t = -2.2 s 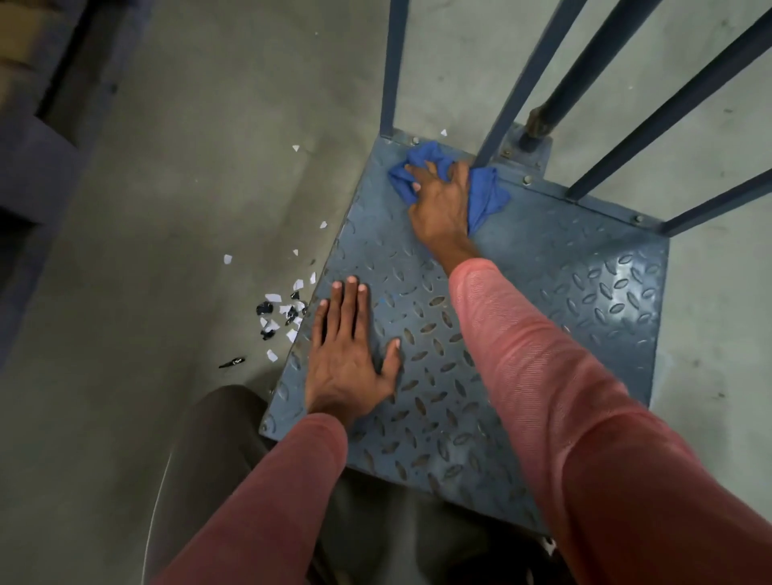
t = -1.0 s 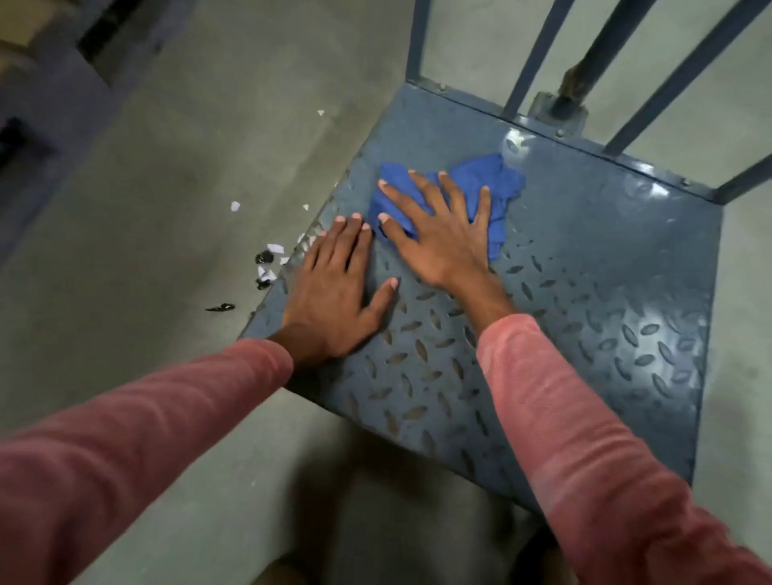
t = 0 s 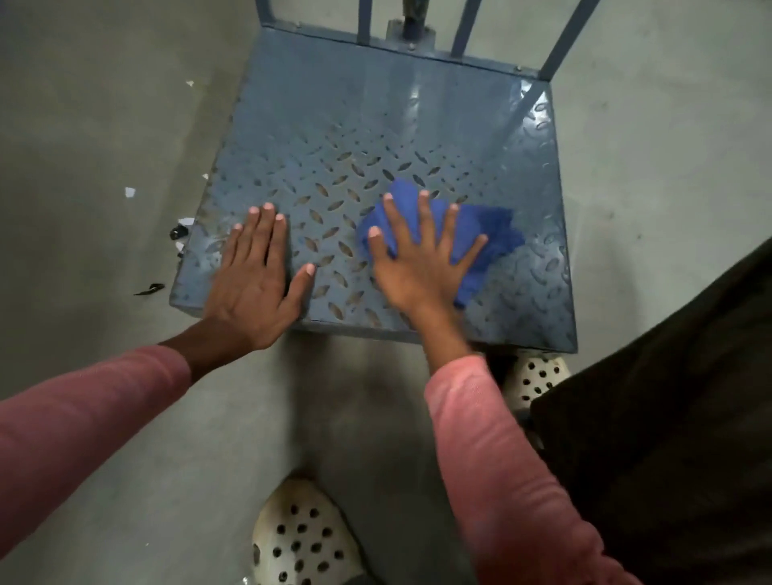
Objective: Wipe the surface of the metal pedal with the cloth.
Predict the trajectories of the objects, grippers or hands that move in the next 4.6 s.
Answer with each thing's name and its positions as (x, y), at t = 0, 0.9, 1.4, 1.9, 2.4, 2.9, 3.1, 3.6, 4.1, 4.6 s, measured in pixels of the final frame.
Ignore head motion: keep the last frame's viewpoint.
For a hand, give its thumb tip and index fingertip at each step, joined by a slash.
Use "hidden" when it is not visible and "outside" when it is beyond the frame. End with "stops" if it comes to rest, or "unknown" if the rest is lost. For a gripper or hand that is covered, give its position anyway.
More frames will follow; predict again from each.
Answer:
blue cloth: (434, 238) (524, 274) (430, 271) (349, 273) (411, 252) (416, 265) (397, 230) (416, 270) (408, 276) (304, 188)
left hand: (309, 264)/(274, 215) (319, 260)/(288, 214) (277, 283)/(253, 235) (250, 290)/(221, 239) (243, 293)/(211, 239) (261, 288)/(231, 233) (261, 288)/(232, 232) (270, 287)/(237, 227) (270, 285)/(238, 231) (268, 289)/(220, 237)
right hand: (376, 231)/(394, 196) (474, 243)/(502, 217) (369, 266)/(409, 226) (297, 288)/(311, 240) (337, 269)/(375, 215) (345, 246)/(359, 246) (337, 217)/(345, 210) (357, 252)/(364, 253) (342, 277)/(369, 250) (236, 202)/(250, 153)

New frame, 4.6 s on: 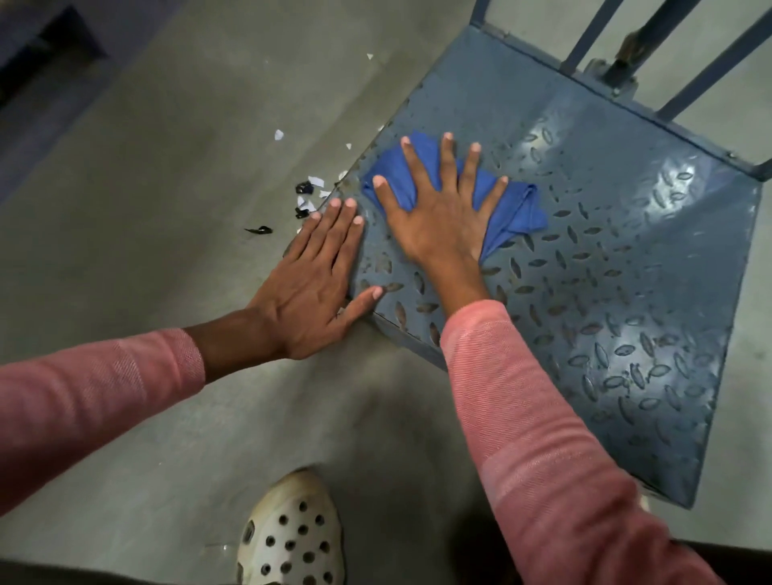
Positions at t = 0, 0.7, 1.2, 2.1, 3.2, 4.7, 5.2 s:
blue cloth: (451, 195) (399, 183) (418, 226) (384, 251) (411, 242) (453, 278) (464, 247)
left hand: (378, 283)/(353, 211) (320, 314)/(314, 264) (288, 318)/(301, 275) (278, 322)/(309, 290) (284, 313)/(311, 279) (336, 344)/(362, 275) (319, 339)/(353, 276)
right hand: (382, 184)/(414, 141) (332, 191)/(342, 148) (363, 240)/(371, 192) (331, 271)/(328, 223) (363, 271)/(362, 229) (383, 269)/(402, 224) (393, 235)/(419, 194)

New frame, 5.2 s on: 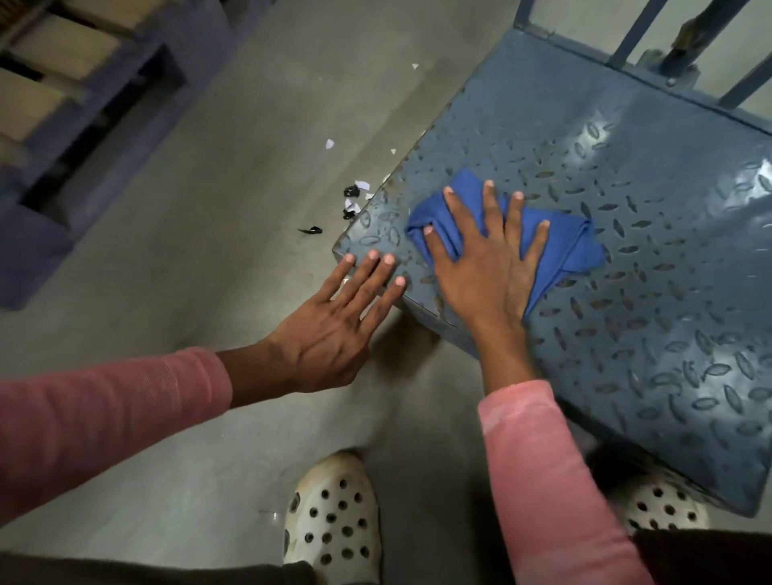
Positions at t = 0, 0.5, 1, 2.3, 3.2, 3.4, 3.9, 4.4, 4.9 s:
blue cloth: (503, 241) (527, 313) (589, 303) (657, 365) (557, 158) (606, 198) (566, 214) (533, 193) (522, 117)
left hand: (363, 327)/(395, 268) (392, 347)/(425, 280) (456, 360)/(490, 296) (462, 374)/(472, 297) (450, 267)/(428, 203) (460, 250)/(439, 189) (474, 221)/(449, 168) (468, 223)/(446, 170) (491, 157)/(447, 107)
right hand: (434, 230)/(459, 191) (463, 295)/(494, 257) (527, 273)/(555, 241) (593, 312)/(632, 291) (494, 146)/(514, 116) (541, 176)/(562, 149) (503, 195)/(510, 174) (468, 199)/(473, 164) (465, 121)/(465, 88)

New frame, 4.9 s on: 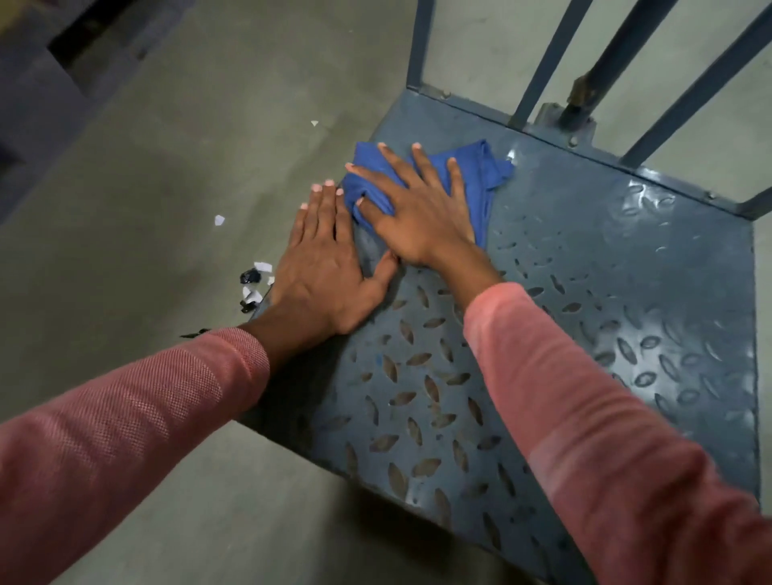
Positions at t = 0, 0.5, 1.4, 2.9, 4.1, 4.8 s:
blue cloth: (427, 191) (538, 176) (700, 442) (720, 254) (714, 242) (712, 280)
left hand: (395, 249)/(339, 186) (427, 273)/(428, 215) (565, 369)/(549, 296) (674, 327)/(666, 274) (659, 317)/(623, 261) (660, 319)/(628, 265)
right hand: (363, 200)/(359, 160) (472, 176)/(484, 143) (649, 397)/(701, 386) (702, 276)/(733, 241) (726, 254)/(751, 234) (731, 303)/(760, 272)

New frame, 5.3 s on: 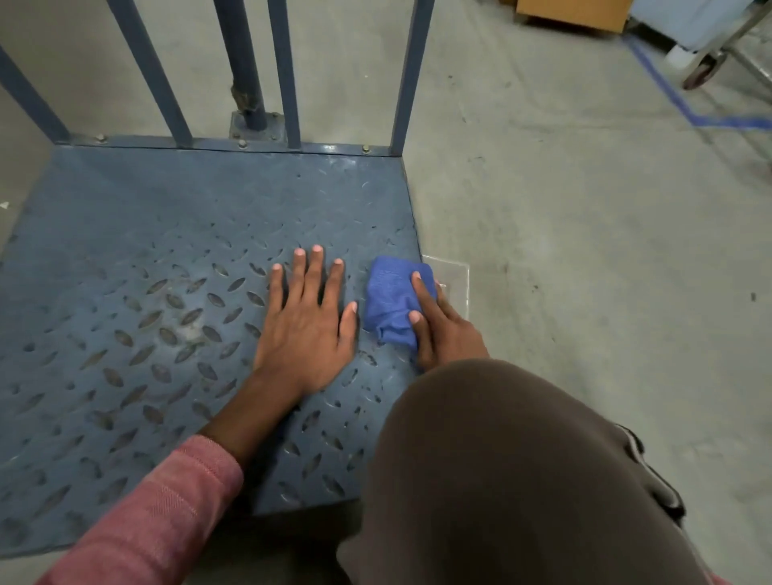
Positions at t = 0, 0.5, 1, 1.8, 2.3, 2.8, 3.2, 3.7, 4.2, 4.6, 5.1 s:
blue cloth: (401, 302) (397, 275) (408, 337) (422, 467) (416, 391) (416, 458) (344, 456) (257, 469) (199, 484) (145, 483) (94, 497)
left hand: (352, 301)/(331, 257) (347, 330)/(335, 281) (366, 420)/(351, 349) (362, 428)/(349, 352) (363, 429)/(351, 354) (338, 451)/(338, 372) (159, 433)/(153, 361) (38, 483)/(22, 401) (30, 476)/(20, 399) outside/(14, 378) outside/(10, 384)
right hand: (412, 315)/(415, 274) (413, 287)/(417, 247) (427, 343)/(430, 296) (438, 485)/(433, 419) (435, 394)/(424, 355) (429, 475)/(407, 433) (352, 503)/(289, 506) (275, 526)/(215, 537) (225, 541)/(167, 541) (186, 534)/(90, 555) (119, 546)/(59, 562)

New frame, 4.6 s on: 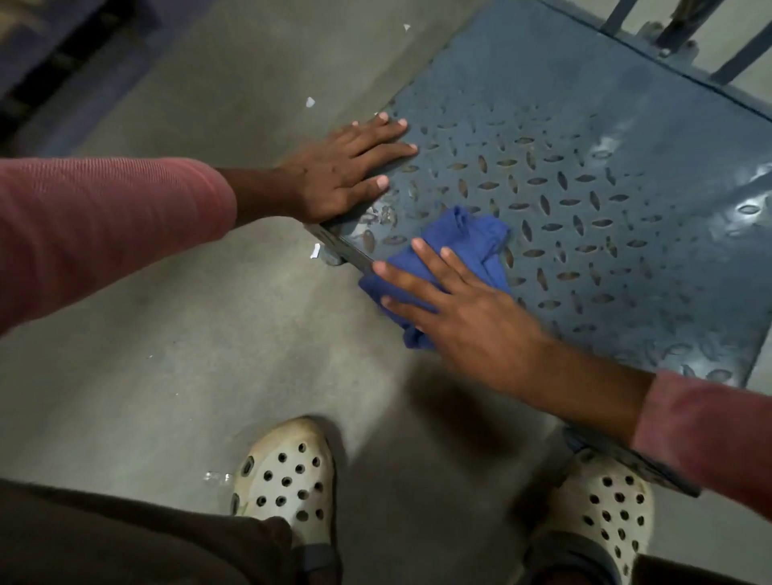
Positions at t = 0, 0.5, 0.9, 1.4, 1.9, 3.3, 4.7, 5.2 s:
blue cloth: (438, 275) (404, 258) (440, 260) (426, 174) (356, 205) (333, 190) (446, 102) (480, 73)
left hand: (392, 182)/(411, 145) (389, 186)/(408, 147) (358, 237)/(365, 181) (410, 375)/(424, 309) (437, 382)/(445, 313) (397, 348)/(424, 293) (383, 213)/(411, 193) (420, 168)/(450, 146)
right hand: (433, 331)/(385, 291) (396, 302)/(364, 281) (453, 276)/(415, 251) (418, 188)/(400, 159) (351, 254)/(323, 243) (288, 208)/(295, 198) (394, 115)/(388, 96) (431, 90)/(424, 66)

